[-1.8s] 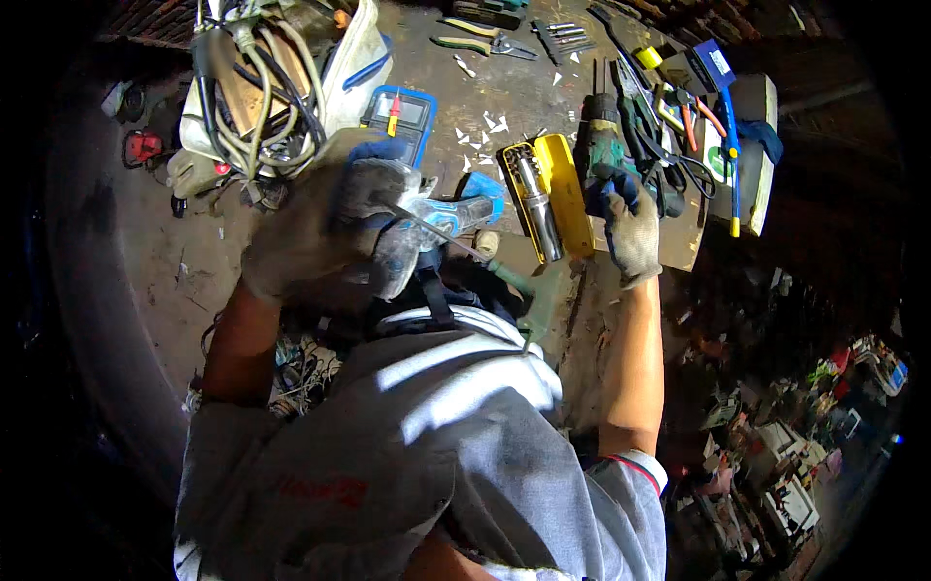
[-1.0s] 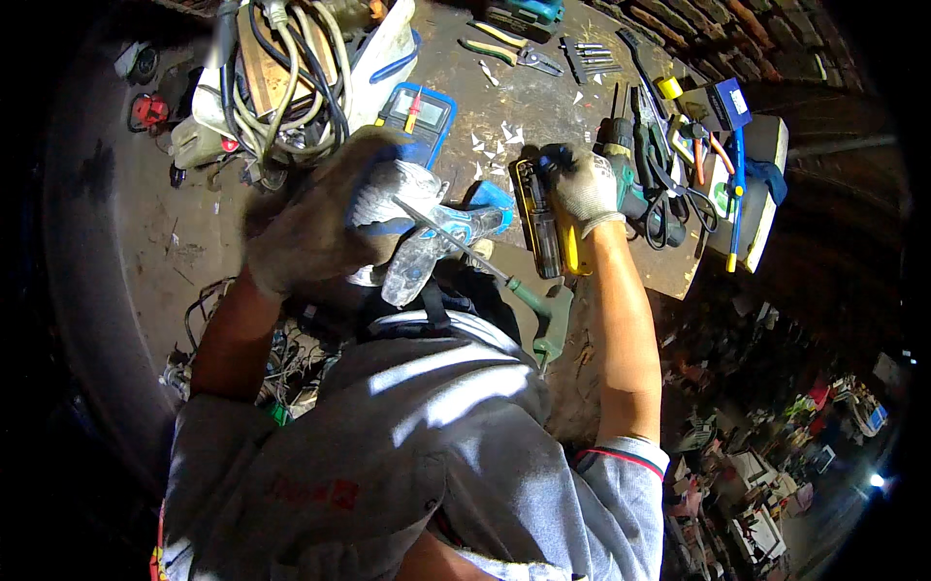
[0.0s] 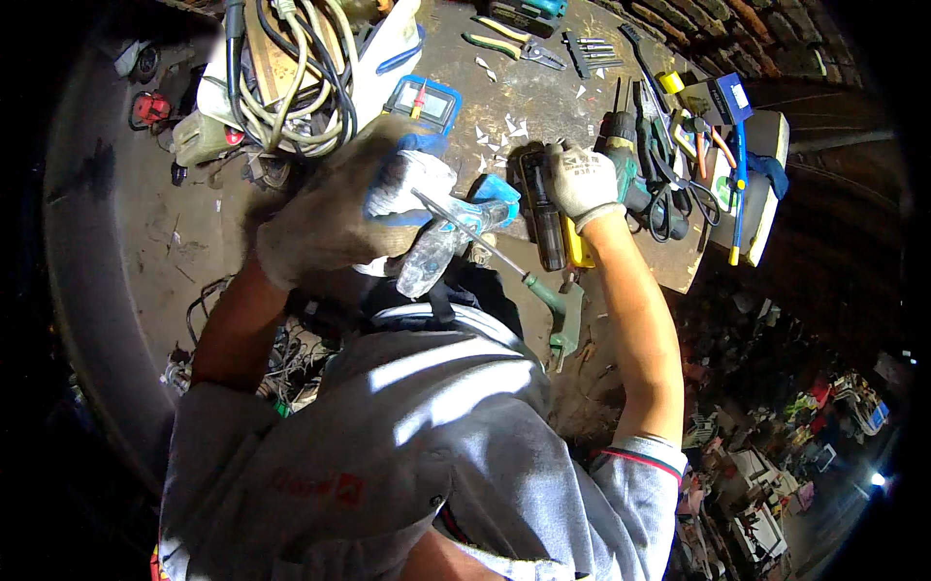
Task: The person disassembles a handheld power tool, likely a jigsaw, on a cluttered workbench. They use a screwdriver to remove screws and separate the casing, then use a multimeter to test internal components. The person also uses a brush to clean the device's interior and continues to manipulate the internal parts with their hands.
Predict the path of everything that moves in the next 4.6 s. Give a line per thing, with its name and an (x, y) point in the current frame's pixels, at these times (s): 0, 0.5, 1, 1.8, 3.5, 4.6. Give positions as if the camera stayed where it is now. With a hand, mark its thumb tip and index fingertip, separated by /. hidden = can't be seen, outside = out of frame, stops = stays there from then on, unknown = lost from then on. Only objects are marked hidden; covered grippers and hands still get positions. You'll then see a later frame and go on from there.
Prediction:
blue and silver power tool: (436, 218) (438, 216) (441, 214) (467, 197) (341, 113) (403, 103)
green T-handle driver: (528, 279) (526, 275) (514, 273) (539, 261) outside outside
yellow impact driver case: (553, 209) (554, 211) (550, 201) (530, 175) hidden hidden
left hand: (419, 220)/(432, 142) (411, 232)/(421, 140) (405, 219)/(421, 154) (444, 207)/(468, 124) (301, 42)/(334, 23) (262, 69)/(314, 22)
right hand: (556, 168)/(559, 154) (543, 185)/(551, 155) (554, 236)/(607, 222) (537, 238)/(557, 189) (588, 287)/(589, 280) (486, 165)/(487, 158)

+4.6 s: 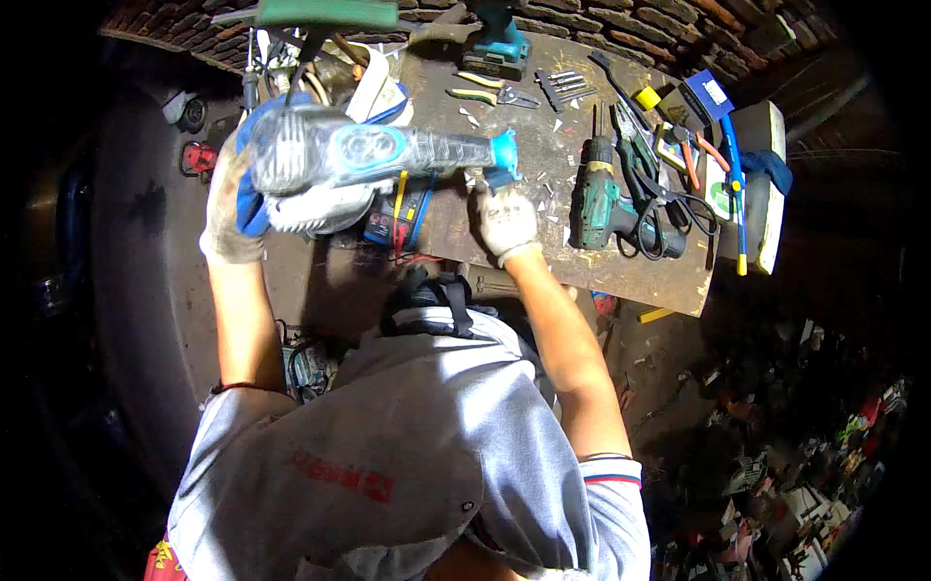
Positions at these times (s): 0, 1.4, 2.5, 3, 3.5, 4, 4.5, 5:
blue and silver power tool: (364, 153) (468, 185) (489, 182) (500, 179) stops
green T-handle driver: (311, 44) (466, 73) (581, 222) (583, 212) (583, 229) (565, 241) (571, 237) (549, 242)
left hand: (258, 136)/(299, 99) (415, 136)/(439, 141) (475, 187)/(494, 114) (485, 175)/(507, 109) (484, 181)/(517, 116) (482, 177)/(513, 118) (487, 181)/(520, 123) (488, 173)/(524, 133)
right hand: (484, 208)/(486, 202) (595, 226)/(555, 215) (612, 223)/(571, 232) (597, 260)/(596, 203) (621, 248)/(590, 226) (612, 268)/(617, 232) (561, 265)/(537, 244) (558, 279)/(574, 228)

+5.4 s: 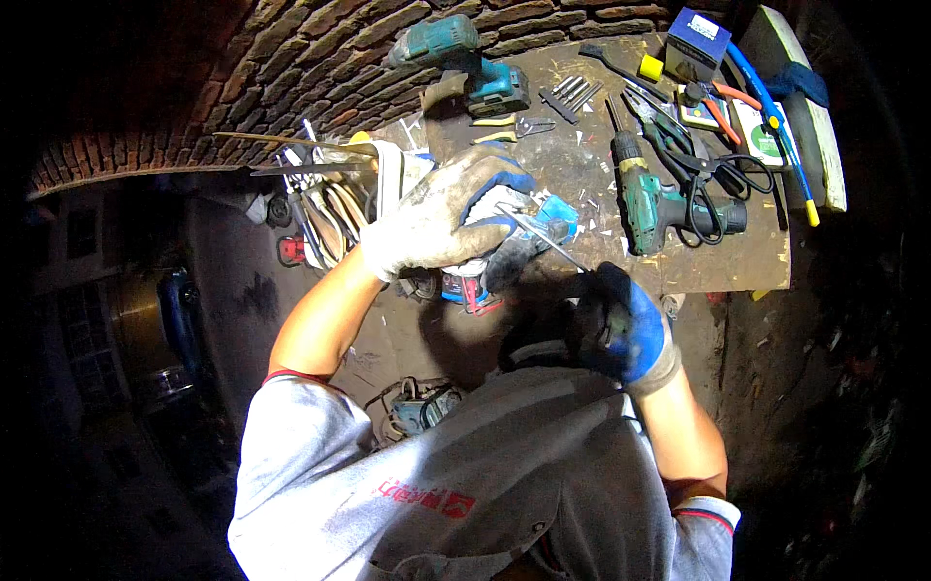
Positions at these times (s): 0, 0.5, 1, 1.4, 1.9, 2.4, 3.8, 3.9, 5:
green T-handle driver: (588, 273) (580, 282) (596, 279) (591, 293) (585, 302) (590, 291) (530, 272) (522, 273) (522, 283)
left hand: (499, 236)/(523, 182) (488, 228)/(506, 175) (496, 229)/(514, 173) (500, 230)/(522, 177) (505, 233)/(525, 182) (507, 230)/(524, 177) (504, 218)/(521, 182) (505, 218)/(521, 182) (518, 222)/(538, 172)
right hand: (600, 285)/(575, 283) (654, 293)/(659, 237) (635, 300)/(621, 251) (613, 322)/(608, 272) (627, 303)/(609, 263) (629, 316)/(613, 267) (619, 292)/(625, 233) (618, 306)/(621, 237) (605, 250)/(615, 253)

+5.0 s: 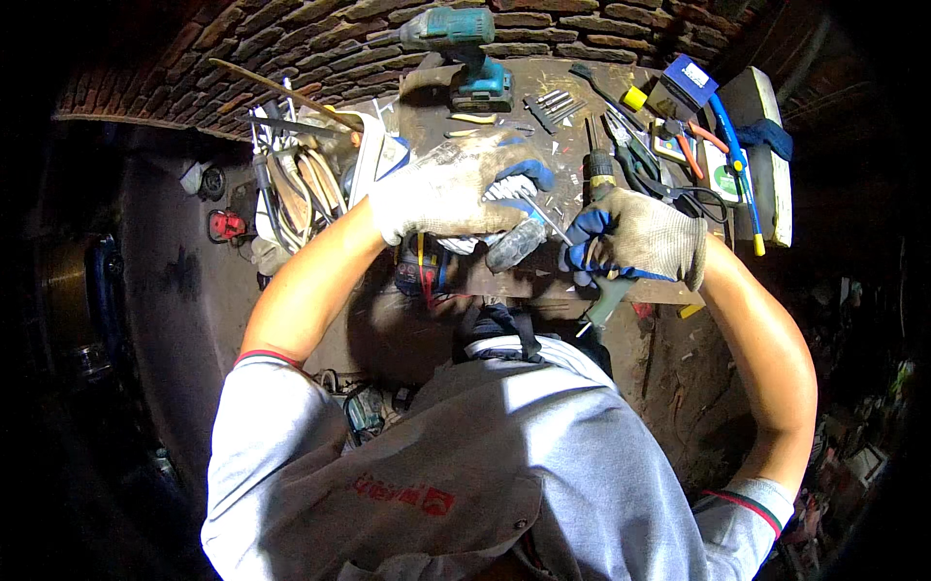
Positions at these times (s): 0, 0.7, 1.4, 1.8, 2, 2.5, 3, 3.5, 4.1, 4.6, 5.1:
blue and silver power tool: (509, 232) (516, 238) (514, 240) (514, 237) (505, 222) (470, 211) (445, 200) (517, 179) (526, 184) stops
green T-handle driver: (589, 269) (583, 283) (590, 296) (601, 296) (605, 284) (613, 214) (616, 164) stops
left hand: (512, 217)/(539, 173) (521, 218)/(544, 178) (518, 226)/(542, 182) (525, 224)/(555, 172) (516, 207)/(536, 150) (463, 190)/(466, 139) (400, 163)/(419, 135) (469, 157)/(477, 128) (515, 207)/(480, 150) (520, 216)/(485, 154) (505, 201)/(490, 149)
right hand: (586, 255)/(594, 258) (574, 270)/(581, 274) (548, 284)/(576, 260) (565, 284)/(587, 260) (577, 271)/(596, 258) (590, 168)/(591, 165) (565, 181)/(569, 162) (557, 245)/(573, 229) (555, 238)/(569, 237) (568, 236)/(586, 206) (563, 262)/(559, 244)

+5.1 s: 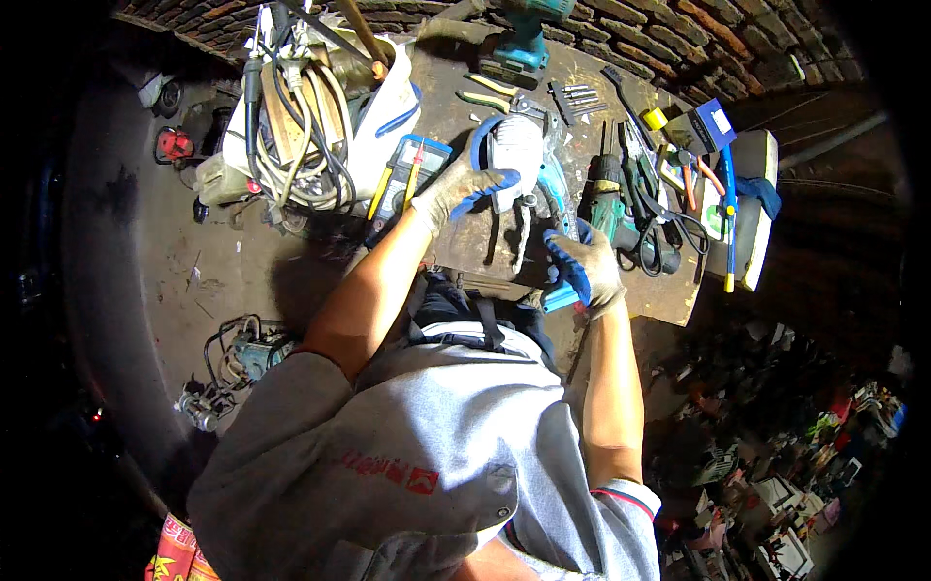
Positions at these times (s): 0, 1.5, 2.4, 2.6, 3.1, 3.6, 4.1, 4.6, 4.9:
blue and silver power tool: (537, 174) (537, 188) (525, 189) (529, 189) (536, 190) (545, 185) (542, 176) (515, 157) (512, 155)
left hand: (514, 181)/(503, 121) (503, 185)/(502, 133) (486, 190)/(485, 143) (493, 186)/(494, 133) (511, 183)/(508, 136) (525, 176)/(520, 136) (505, 163)/(506, 125) (468, 166)/(450, 123) (471, 250)/(470, 200)
right hand: (550, 254)/(549, 235) (548, 246)/(541, 238) (533, 251)/(529, 246) (537, 250)/(531, 242) (543, 248)/(535, 238) (544, 254)/(532, 242) (546, 237)/(548, 231) (507, 228)/(525, 215) (495, 223)/(511, 209)

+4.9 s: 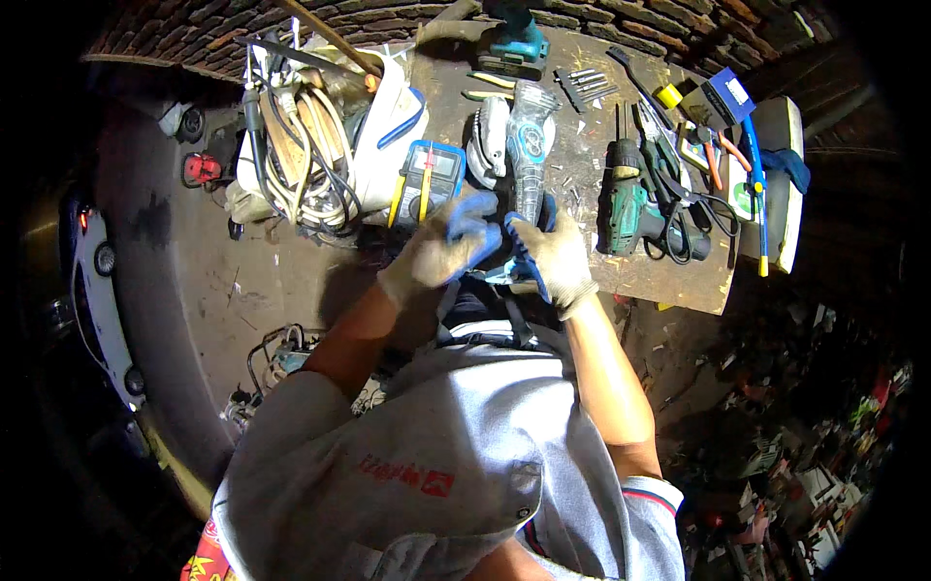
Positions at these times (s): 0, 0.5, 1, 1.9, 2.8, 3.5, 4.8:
blue and silver power tool: (525, 150) (522, 158) (519, 157) (517, 157) (494, 163) (510, 161) (529, 230)
left hand: (490, 251)/(487, 200) (508, 278)/(507, 230) (496, 276)/(504, 234) (513, 266)/(508, 239) (481, 259)/(491, 241) (489, 266)/(471, 233) (459, 284)/(462, 255)
right hand: (515, 221)/(531, 205) (524, 279)/(532, 243) (521, 275)/(527, 263) (502, 280)/(508, 262) (478, 287)/(497, 270) (542, 215)/(543, 203) (543, 253)/(541, 257)

